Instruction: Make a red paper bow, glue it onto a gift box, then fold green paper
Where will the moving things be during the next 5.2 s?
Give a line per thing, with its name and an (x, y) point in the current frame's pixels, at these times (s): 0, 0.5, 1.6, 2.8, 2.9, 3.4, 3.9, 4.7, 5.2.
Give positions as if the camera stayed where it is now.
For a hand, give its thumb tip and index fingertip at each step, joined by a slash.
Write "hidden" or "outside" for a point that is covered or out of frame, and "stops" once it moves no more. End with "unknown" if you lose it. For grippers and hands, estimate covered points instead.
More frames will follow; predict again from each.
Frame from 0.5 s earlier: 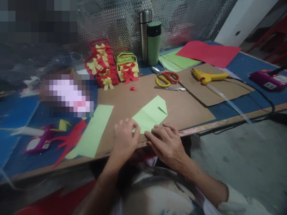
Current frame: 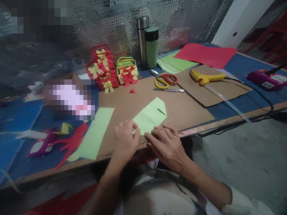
right hand: (149, 141)/(146, 135) (150, 141)/(145, 135) (151, 144)/(144, 139) (152, 145)/(145, 139) (151, 144)/(145, 139) (151, 144)/(146, 138) (155, 141)/(148, 136) (150, 144)/(143, 138) (150, 144)/(145, 140)

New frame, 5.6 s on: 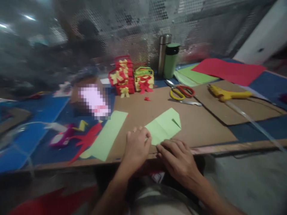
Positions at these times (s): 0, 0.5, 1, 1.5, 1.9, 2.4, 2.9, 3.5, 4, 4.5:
left hand: (148, 137)/(150, 140) (149, 139)/(151, 141) (150, 142)/(152, 140) (158, 154)/(152, 141) (161, 159)/(154, 139) (156, 156)/(153, 140) (155, 156)/(155, 139) (158, 158)/(152, 143) (161, 158)/(154, 142) (160, 155)/(155, 141)

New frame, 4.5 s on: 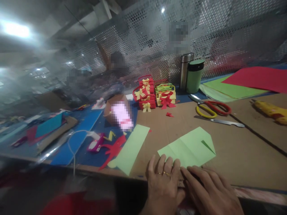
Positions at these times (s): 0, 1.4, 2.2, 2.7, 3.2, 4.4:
left hand: (187, 181)/(179, 161) (190, 192)/(183, 167) (190, 190)/(182, 167) (190, 188)/(183, 167) (189, 187)/(183, 167) (188, 181)/(180, 164)

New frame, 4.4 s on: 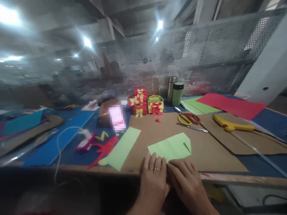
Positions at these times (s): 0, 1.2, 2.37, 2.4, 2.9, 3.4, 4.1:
left hand: (171, 175)/(165, 160) (172, 188)/(161, 152) (160, 157)/(157, 155) (160, 158)/(157, 155) (158, 158)/(156, 154) (155, 156)/(154, 153) (146, 149)/(146, 149)
right hand: (172, 171)/(166, 167) (172, 170)/(166, 162) (165, 171)/(161, 163) (166, 171)/(162, 163) (163, 171)/(162, 167) stops

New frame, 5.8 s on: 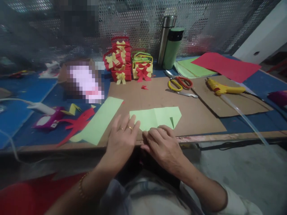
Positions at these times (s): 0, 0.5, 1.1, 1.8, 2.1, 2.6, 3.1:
left hand: (135, 132)/(139, 123) (134, 137)/(143, 127) (132, 135)/(143, 126) (144, 131)/(143, 121) (150, 147)/(142, 122) (146, 142)/(143, 125) (143, 121)/(141, 116)
right hand: (140, 145)/(144, 141) (143, 147)/(143, 136) (166, 140)/(165, 122) (168, 126)/(167, 127) (164, 137)/(164, 122) (163, 138)/(165, 128) (154, 113)/(153, 109)

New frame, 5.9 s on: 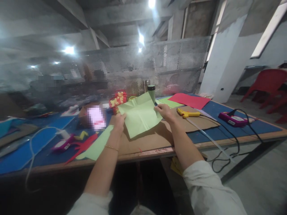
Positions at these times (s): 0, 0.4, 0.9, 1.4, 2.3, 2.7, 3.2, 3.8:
creased light green paper sheet: (140, 115) (143, 121) (142, 122) (140, 151) (143, 130) (141, 130) (139, 133) (139, 135)
left hand: (128, 113)/(126, 114) (131, 115)/(130, 116) (132, 117)/(130, 119) (140, 132)/(138, 130) unknown
right hand: (154, 108)/(157, 112) (152, 110)/(153, 109) (153, 112)/(153, 108) (144, 130)/(149, 129) (148, 116)/(156, 117) (147, 118)/(155, 119) (138, 131)/(134, 133) (134, 142)/(132, 139)

